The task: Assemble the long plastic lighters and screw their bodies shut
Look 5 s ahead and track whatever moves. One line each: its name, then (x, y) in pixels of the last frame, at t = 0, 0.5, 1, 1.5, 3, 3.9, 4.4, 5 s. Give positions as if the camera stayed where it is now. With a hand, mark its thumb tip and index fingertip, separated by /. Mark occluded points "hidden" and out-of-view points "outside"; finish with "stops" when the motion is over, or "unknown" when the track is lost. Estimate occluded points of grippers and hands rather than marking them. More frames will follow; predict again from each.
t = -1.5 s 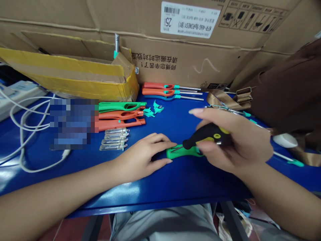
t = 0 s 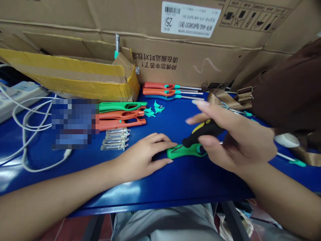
black and yellow screwdriver: (200, 133) (194, 131) (197, 132) (196, 132) (196, 134) (196, 136) (195, 127) (195, 134)
right hand: (195, 134)/(187, 103) (205, 134)/(185, 109) (190, 138)/(188, 114) (199, 142)/(187, 110) (205, 141)/(182, 118) (187, 146)/(181, 124) (196, 133)/(185, 108) (188, 147)/(181, 124)

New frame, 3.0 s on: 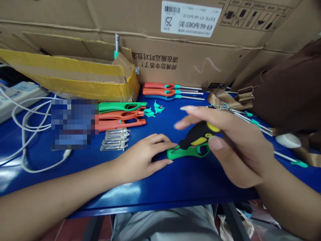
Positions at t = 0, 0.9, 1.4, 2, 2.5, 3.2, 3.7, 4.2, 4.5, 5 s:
black and yellow screwdriver: (196, 135) (196, 137) (195, 128) (195, 135) (198, 135) (194, 136) (196, 139) (194, 148) (194, 138) (195, 144)
green long lighter: (190, 151) (187, 152) (190, 151) (187, 153) (188, 153) (191, 152) (191, 153) (178, 154) (191, 151) (181, 155)
right hand: (205, 143)/(181, 119) (187, 147)/(180, 125) (196, 134)/(185, 109) (188, 148)/(180, 125) (185, 143)/(186, 125) (196, 144)/(178, 121) (194, 148)/(182, 131) (180, 160)/(175, 139) (195, 145)/(177, 126) (191, 155)/(182, 140)

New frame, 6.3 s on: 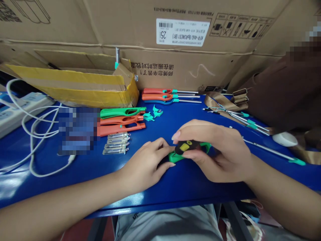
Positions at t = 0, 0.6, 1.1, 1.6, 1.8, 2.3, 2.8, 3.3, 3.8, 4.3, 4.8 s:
black and yellow screwdriver: (186, 147) (186, 148) (193, 142) (189, 148) (192, 145) (212, 111) (188, 140) (169, 90) (166, 90) (167, 95) (169, 101)
green long lighter: (181, 156) (176, 158) (176, 156) (176, 156) (177, 156) (184, 150) (175, 140) (161, 92) (159, 92) (159, 95) (159, 99)
left hand: (173, 162)/(179, 153) (173, 162)/(179, 154) (173, 162)/(178, 154) (172, 162)/(178, 153) (172, 162)/(177, 155) (164, 162)/(172, 150) (156, 144)/(161, 129) (138, 133)/(141, 125) (117, 122)/(125, 116) (122, 122)/(125, 120) (118, 124)/(125, 118)
right hand: (185, 153)/(172, 141) (175, 161)/(172, 141) (175, 151)/(184, 137) (177, 159)/(179, 144) (179, 157)/(181, 142) (196, 123)/(189, 117) (186, 149)/(182, 139) (166, 98)/(166, 92) (165, 96)/(164, 88) unknown

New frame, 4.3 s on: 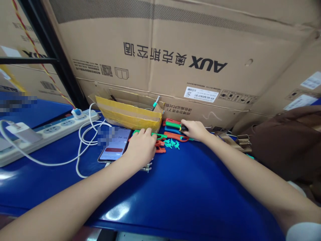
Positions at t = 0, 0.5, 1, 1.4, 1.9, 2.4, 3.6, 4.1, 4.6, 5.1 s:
black and yellow screwdriver: (185, 128) (186, 133) (185, 129) (185, 131) (204, 154) (215, 149) stops
red lighter shell half: hidden hidden hidden hidden hidden (189, 175) (187, 171) (194, 185) (187, 185) (188, 183)
red lighter shell half: hidden hidden hidden hidden hidden (196, 167) (194, 159) (188, 161) (192, 164) (191, 156)
metal nozzle tube with wires and teal tip: (286, 198) (286, 198) (286, 198) (286, 198) (286, 198) (286, 198) (286, 198) (286, 198) (286, 198) (276, 190)
left hand: (152, 143)/(152, 142) (148, 144)/(152, 140) (147, 143)/(152, 140) (147, 143)/(152, 140) (157, 139)/(157, 141) (184, 164)/(188, 162) (178, 170)/(179, 167) (172, 165)/(178, 159) (182, 175)/(182, 164) (177, 188)/(177, 170)

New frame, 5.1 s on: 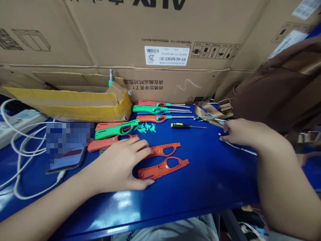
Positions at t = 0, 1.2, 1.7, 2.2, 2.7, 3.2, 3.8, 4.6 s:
red lighter shell half: (163, 169) (162, 166) (160, 166) (160, 166) (160, 165) (155, 162) stops
metal nozzle tube with wires and teal tip: (252, 153) (218, 148) (201, 150) (193, 144) (193, 149) (193, 155) stops
left hand: (150, 177)/(151, 158) (151, 174)/(149, 167) (152, 172)/(149, 163) (152, 168)/(153, 152) (154, 171)/(152, 161) (149, 166)/(147, 161) stops
right hand: (221, 137)/(225, 135) (202, 146)/(203, 148) (188, 151)/(188, 152) (180, 144)/(180, 142) (180, 151)/(179, 154) (181, 159)/(179, 162) (183, 157)/(181, 162) (183, 157)/(181, 163)

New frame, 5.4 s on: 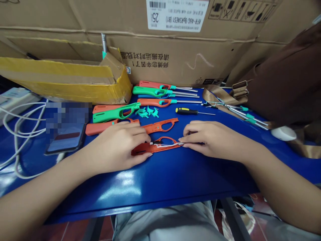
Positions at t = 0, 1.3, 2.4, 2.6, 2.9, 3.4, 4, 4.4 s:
left hand: (149, 151)/(147, 147) (150, 151)/(149, 149) (150, 150)/(152, 146) (150, 150)/(152, 146) (149, 150)/(151, 146) (150, 150)/(152, 146) (153, 151)/(157, 144) (153, 147)/(156, 144)

